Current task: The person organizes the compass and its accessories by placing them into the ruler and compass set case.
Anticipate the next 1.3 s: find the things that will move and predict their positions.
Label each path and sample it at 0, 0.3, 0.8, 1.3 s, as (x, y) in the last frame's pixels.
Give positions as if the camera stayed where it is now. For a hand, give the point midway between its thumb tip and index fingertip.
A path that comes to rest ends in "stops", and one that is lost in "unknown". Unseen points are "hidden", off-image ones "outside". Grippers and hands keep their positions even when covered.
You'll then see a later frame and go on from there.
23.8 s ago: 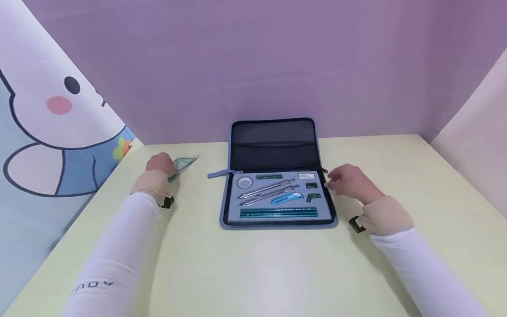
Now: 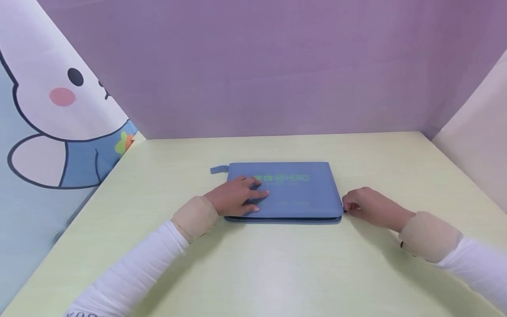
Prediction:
right hand: (348, 215) (347, 225) (335, 228) (307, 228)

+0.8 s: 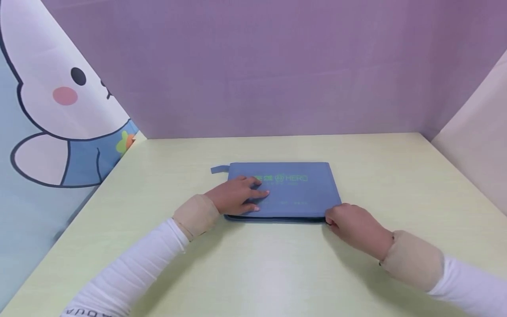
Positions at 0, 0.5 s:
right hand: (334, 227) (307, 228)

